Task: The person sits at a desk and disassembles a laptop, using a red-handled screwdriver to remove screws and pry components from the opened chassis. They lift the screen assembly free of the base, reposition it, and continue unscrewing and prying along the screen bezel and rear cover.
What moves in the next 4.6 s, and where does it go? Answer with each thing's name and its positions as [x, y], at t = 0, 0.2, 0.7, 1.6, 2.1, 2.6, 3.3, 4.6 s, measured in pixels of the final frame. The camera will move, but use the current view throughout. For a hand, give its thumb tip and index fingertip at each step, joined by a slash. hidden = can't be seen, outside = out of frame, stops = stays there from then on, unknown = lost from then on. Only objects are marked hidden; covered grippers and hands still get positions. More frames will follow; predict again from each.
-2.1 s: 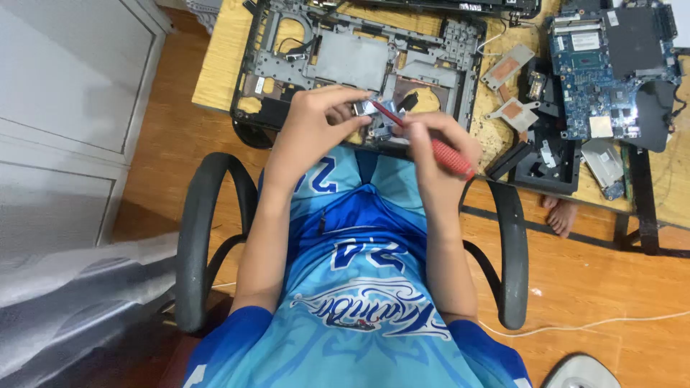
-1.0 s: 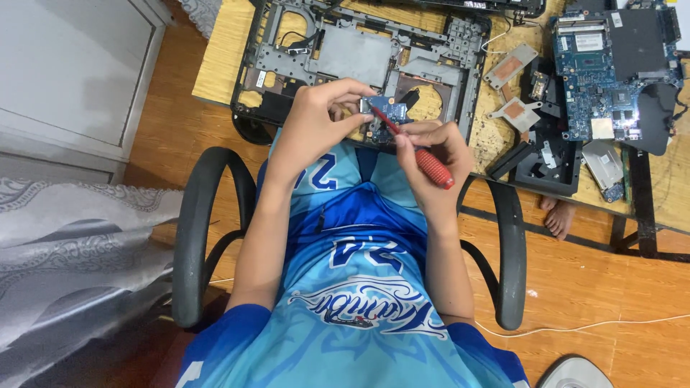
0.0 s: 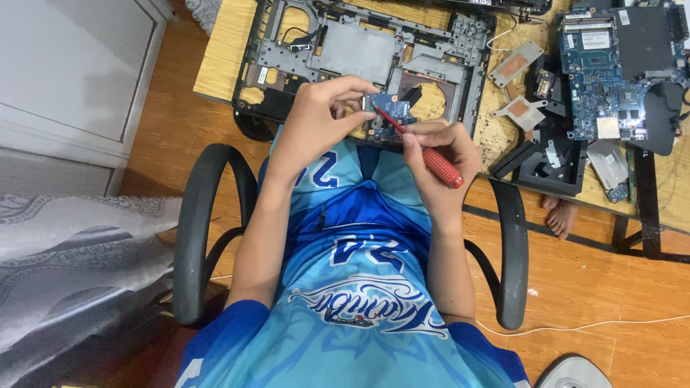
red-handled screwdriver: [423, 150] [423, 151] [415, 153] [424, 152] [411, 155] [457, 140] [459, 100] [432, 53]
left hand: [371, 116]/[374, 89] [369, 115]/[373, 88] [370, 115]/[374, 89] [371, 102]/[373, 74] [368, 100]/[373, 78] [398, 134]/[403, 90] [393, 133]/[394, 107] [393, 132]/[390, 108]
right hand: [407, 136]/[424, 144] [404, 136]/[421, 145] [399, 139]/[415, 146] [414, 149]/[426, 146] [403, 158]/[410, 152] [456, 137]/[466, 144] [463, 63]/[460, 95] [423, 21]/[436, 19]

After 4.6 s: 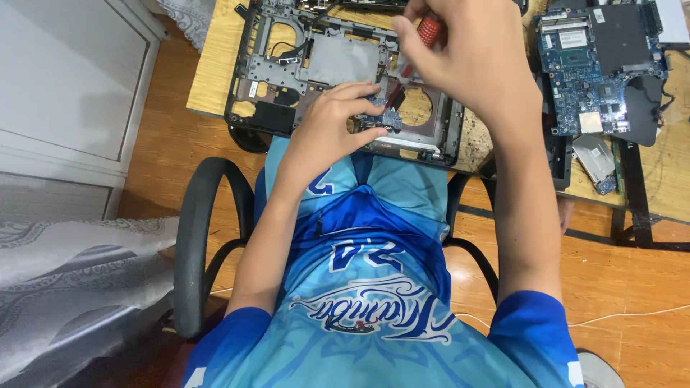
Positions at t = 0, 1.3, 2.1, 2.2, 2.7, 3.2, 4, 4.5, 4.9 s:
red-handled screwdriver: [414, 56] [409, 71] [432, 80] [432, 80] [428, 86] [422, 85] [424, 87] [426, 87] [422, 54]
small blue circuit board: [377, 116] [391, 124] hidden hidden hidden hidden hidden hidden [386, 125]
left hand: [382, 134]/[378, 111] [410, 113]/[407, 75] [418, 125]/[411, 99] [417, 122]/[412, 105] [416, 131]/[419, 98] [408, 120]/[419, 100] [411, 118]/[421, 96] [411, 118]/[419, 103] [405, 92]/[418, 68]
right hand: [404, 26]/[416, 24] [388, 48]/[410, 42] [436, 50]/[437, 34] [431, 49]/[439, 35] [444, 46]/[433, 34] [414, 47]/[422, 29] [414, 53]/[428, 27] [415, 60]/[425, 43] [442, 21]/[447, 26]

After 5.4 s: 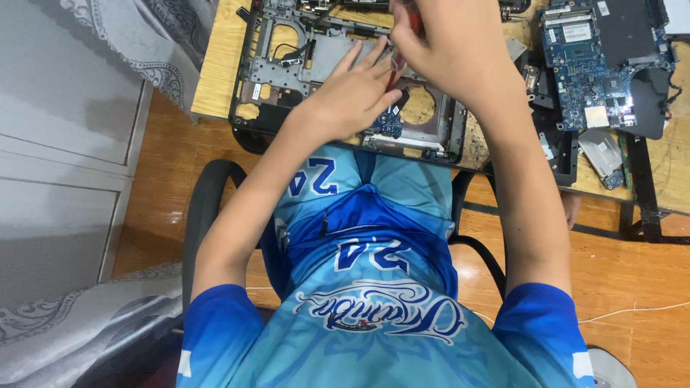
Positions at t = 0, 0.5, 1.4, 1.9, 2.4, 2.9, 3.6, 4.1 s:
left hand: [398, 95]/[399, 61] [395, 103]/[391, 65] [385, 98]/[381, 49] [390, 100]/[382, 48] [384, 99]/[382, 56] [385, 101]/[381, 60] [387, 106]/[384, 60] [392, 135]/[386, 92]
right hand: [402, 12]/[404, 8] [410, 16]/[409, 14] [392, 23]/[408, 20] [409, 31]/[405, 24] unknown

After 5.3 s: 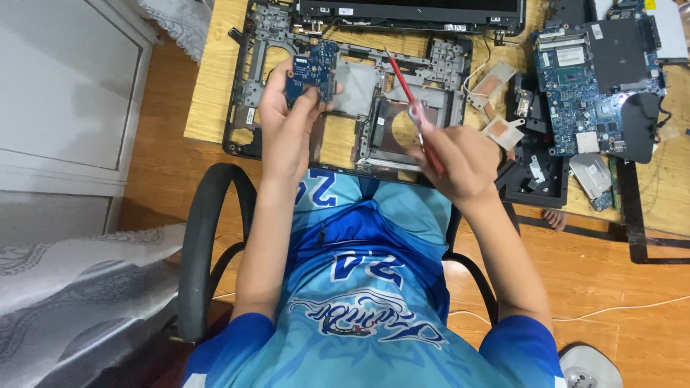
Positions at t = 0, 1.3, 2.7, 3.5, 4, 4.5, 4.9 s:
red-handled screwdriver: [417, 113] [391, 124] [487, 64] [463, 67] [561, 71] [532, 45] [518, 62]
small blue circuit board: [312, 73] [342, 94] hidden hidden hidden hidden hidden
laptop screen assembly: [410, 13] [410, 13] [410, 13] [388, 6] [367, 21] [345, 47] [390, 110]
left hand: [317, 90]/[312, 57] [345, 110]/[318, 54] [417, 92]/[430, 61] [365, 33]/[364, 49] [340, 60]/[341, 67] [248, 74]/[258, 83] [289, 36]/[299, 50]
right hand: [413, 145]/[423, 121] [405, 142]/[402, 117] [469, 109]/[469, 76] [443, 107]/[441, 88] [508, 109]/[526, 88] [523, 81]/[515, 56] [489, 117]/[463, 108]

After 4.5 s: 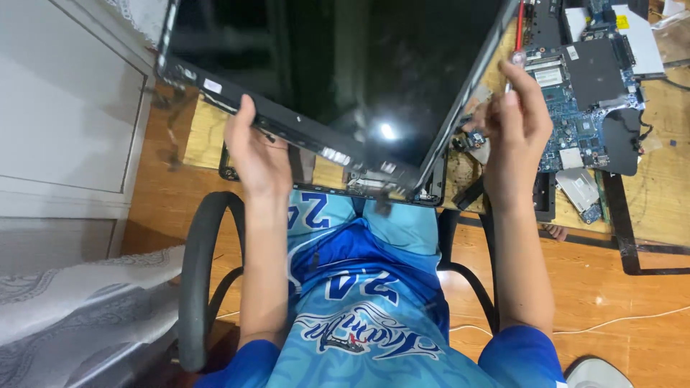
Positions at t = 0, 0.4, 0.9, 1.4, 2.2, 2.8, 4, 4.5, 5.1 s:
red-handled screwdriver: [517, 59] [505, 75] [494, 91] [482, 106] [491, 112] [471, 132] [454, 134] [456, 138] [440, 123]
laptop screen assembly: [334, 70] [378, 128] [411, 96] [318, 106] [318, 100] [313, 102] [307, 103] [305, 101] [294, 102]
left hand: [242, 101]/[252, 108] [278, 65]/[288, 77] [295, 165]/[305, 147] [226, 129]/[229, 124] [290, 143]/[274, 111] [402, 175]/[405, 163] [428, 148]/[424, 136] [403, 154]/[425, 139] [392, 152]/[398, 143]
right hand: [510, 94]/[502, 70] [479, 131]/[453, 122] [448, 137]/[450, 147] [453, 118]/[471, 86] [476, 115]/[488, 94] [466, 127]/[468, 120] [447, 140]/[454, 122] [459, 122]/[463, 107] [436, 116]/[437, 98]

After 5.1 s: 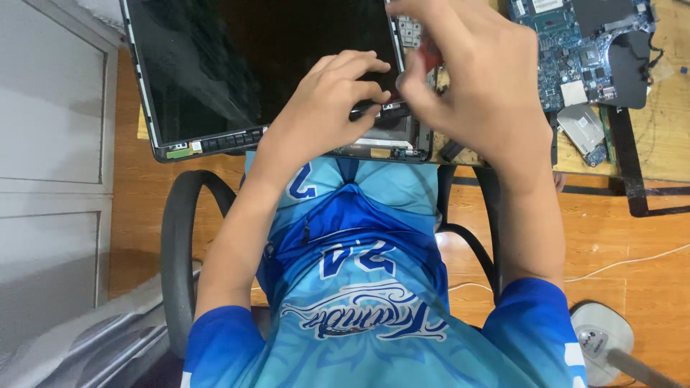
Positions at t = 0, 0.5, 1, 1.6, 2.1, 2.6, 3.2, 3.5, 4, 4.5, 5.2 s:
left hand: [375, 111]/[381, 100] [370, 106]/[383, 96] [371, 110]/[384, 98] [384, 106]/[395, 93] [383, 97]/[389, 81] [377, 107]/[385, 98] [387, 105]/[385, 97] [387, 105]/[385, 96] [386, 105]/[386, 93] [385, 106]/[387, 95] [380, 95]/[392, 78]
right hand: [418, 59]/[417, 35] [422, 56]/[415, 25] [414, 55]/[417, 27] [413, 50]/[418, 32] [420, 54]/[419, 29] [415, 65]/[414, 34] [426, 56]/[429, 44] [424, 60]/[424, 45] [412, 70]/[405, 43] [412, 66]/[427, 23] [434, 64]/[430, 54]

